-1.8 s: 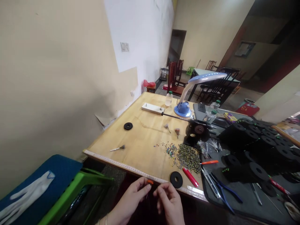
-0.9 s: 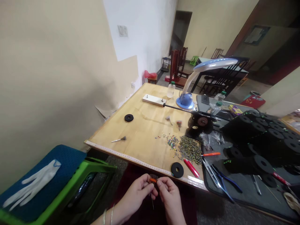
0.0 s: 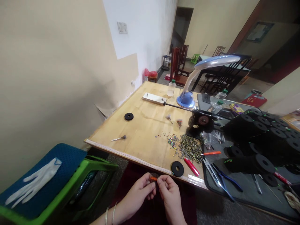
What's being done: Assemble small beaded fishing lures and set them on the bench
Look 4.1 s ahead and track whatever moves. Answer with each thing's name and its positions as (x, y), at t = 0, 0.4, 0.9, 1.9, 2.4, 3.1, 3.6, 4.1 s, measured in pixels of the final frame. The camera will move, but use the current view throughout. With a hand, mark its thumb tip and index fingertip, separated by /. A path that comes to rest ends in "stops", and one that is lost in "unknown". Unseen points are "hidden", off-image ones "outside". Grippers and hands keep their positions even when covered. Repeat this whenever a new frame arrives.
orange tufted lure bundle with thin stem: (153, 179) (152, 178) (148, 175) (147, 176) (149, 179) (150, 180) (145, 182) (143, 173)
left hand: (158, 183)/(154, 187) (159, 182)/(155, 185) (155, 177)/(152, 181) (154, 179)/(150, 183) (153, 182)/(152, 187) (154, 184)/(153, 188) (155, 182)/(156, 187) (148, 173)/(150, 168)
right hand: (158, 177)/(158, 183) (158, 178)/(158, 184) (156, 181)/(157, 189) (153, 189)/(157, 194) (155, 183)/(157, 188) (158, 181)/(159, 186) (157, 180)/(158, 185) (153, 185)/(156, 189)

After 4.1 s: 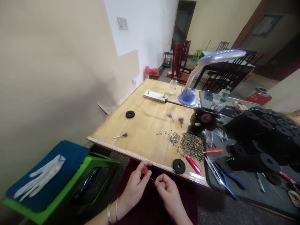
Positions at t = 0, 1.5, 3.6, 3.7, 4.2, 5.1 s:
orange tufted lure bundle with thin stem: (144, 171) (144, 163) (149, 131) stops
gray tufted lure bundle with white stem: (123, 135) (123, 135) (140, 152) (148, 166) (155, 179) (149, 175)
left hand: (150, 171)/(152, 166) (157, 172)/(154, 166) (142, 152)/(140, 155) (151, 167)/(149, 166) (159, 180)/(155, 185) (157, 177)/(153, 182)
right hand: (155, 182)/(157, 186) (160, 179)/(160, 185) (163, 171)/(161, 176) (161, 170)/(161, 175) (159, 175)/(160, 181) (158, 178)/(159, 187)

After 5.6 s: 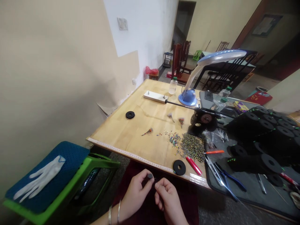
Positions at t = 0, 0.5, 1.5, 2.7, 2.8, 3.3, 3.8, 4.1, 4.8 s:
gray tufted lure bundle with white stem: (150, 176) (152, 180) (152, 180) (137, 161) (135, 166) (145, 172) (146, 176) (144, 168) (135, 145)
left hand: (154, 179)/(152, 183) (152, 181)/(153, 185) (155, 183)/(153, 189) (143, 161)/(144, 163) (143, 166)/(144, 168) (156, 173)/(153, 179) (155, 178)/(154, 184) (149, 167)/(149, 171) (161, 149)/(162, 149)
right hand: (155, 181)/(158, 190) (157, 179)/(157, 187) (160, 177)/(160, 184) (159, 182)/(162, 188) (159, 181)/(161, 187) (156, 183)/(157, 190) (154, 179)/(151, 176) (155, 178)/(158, 185) (170, 177)/(169, 182)

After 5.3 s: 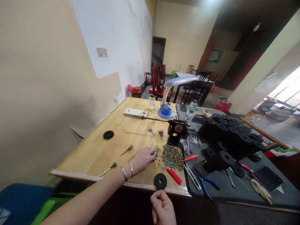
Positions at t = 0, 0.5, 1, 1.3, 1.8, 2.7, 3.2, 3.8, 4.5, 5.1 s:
left hand: (155, 159)/(153, 162) (147, 160)/(148, 162) (143, 181)/(145, 182) (145, 196)/(147, 194) (146, 183)/(146, 187) (152, 161)/(153, 165) (139, 202)/(136, 196) (138, 201)/(135, 195) (138, 201)/(135, 196) (135, 204)/(138, 194)
right hand: (153, 194)/(152, 202) (154, 192)/(150, 197) (152, 195)/(149, 193) (150, 196)/(147, 197) (145, 199)/(148, 207) (153, 195)/(154, 201) (138, 203)/(140, 213) (136, 204)/(139, 214) (136, 202)/(139, 212) (138, 200)/(139, 208)

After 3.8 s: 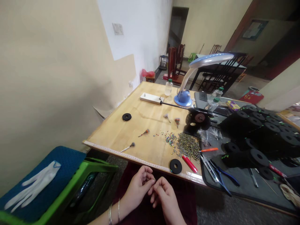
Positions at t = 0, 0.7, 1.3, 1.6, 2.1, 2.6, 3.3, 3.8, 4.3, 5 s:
left hand: (155, 180)/(152, 174) (155, 180)/(152, 175) (152, 181)/(155, 174) (152, 182)/(158, 175) (154, 178)/(153, 184) (148, 168)/(144, 173) (121, 165)/(113, 170) (107, 162)/(102, 168) (133, 181)/(132, 196) (145, 169)/(142, 176)
right hand: (154, 182)/(155, 190) (153, 180)/(156, 188) (155, 179)/(156, 185) (155, 179)/(156, 185) (153, 182)/(153, 188) (157, 183)/(153, 184) (171, 169)/(168, 170) (171, 168)/(168, 168) (169, 178)/(166, 169) (147, 181)/(151, 188)

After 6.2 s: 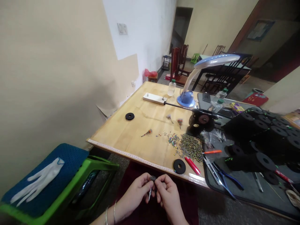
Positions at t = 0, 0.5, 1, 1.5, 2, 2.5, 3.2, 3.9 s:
gray tufted lure bundle with white stem: (152, 181) (151, 180) (148, 178) (147, 177) (147, 178) (150, 181) (148, 181) (145, 175)
left hand: (157, 181)/(153, 186) (157, 184)/(154, 186) (154, 182)/(151, 184) (154, 181)/(151, 184) (154, 181)/(151, 184) (156, 184)/(152, 188) (152, 188)/(152, 187) (152, 178)/(152, 177)
right hand: (156, 178)/(157, 185) (156, 177)/(157, 184) (156, 181)/(157, 191) (154, 182)/(155, 192) (155, 180)/(156, 190) (157, 178)/(157, 185) (158, 179)/(159, 184) (152, 190)/(156, 194)

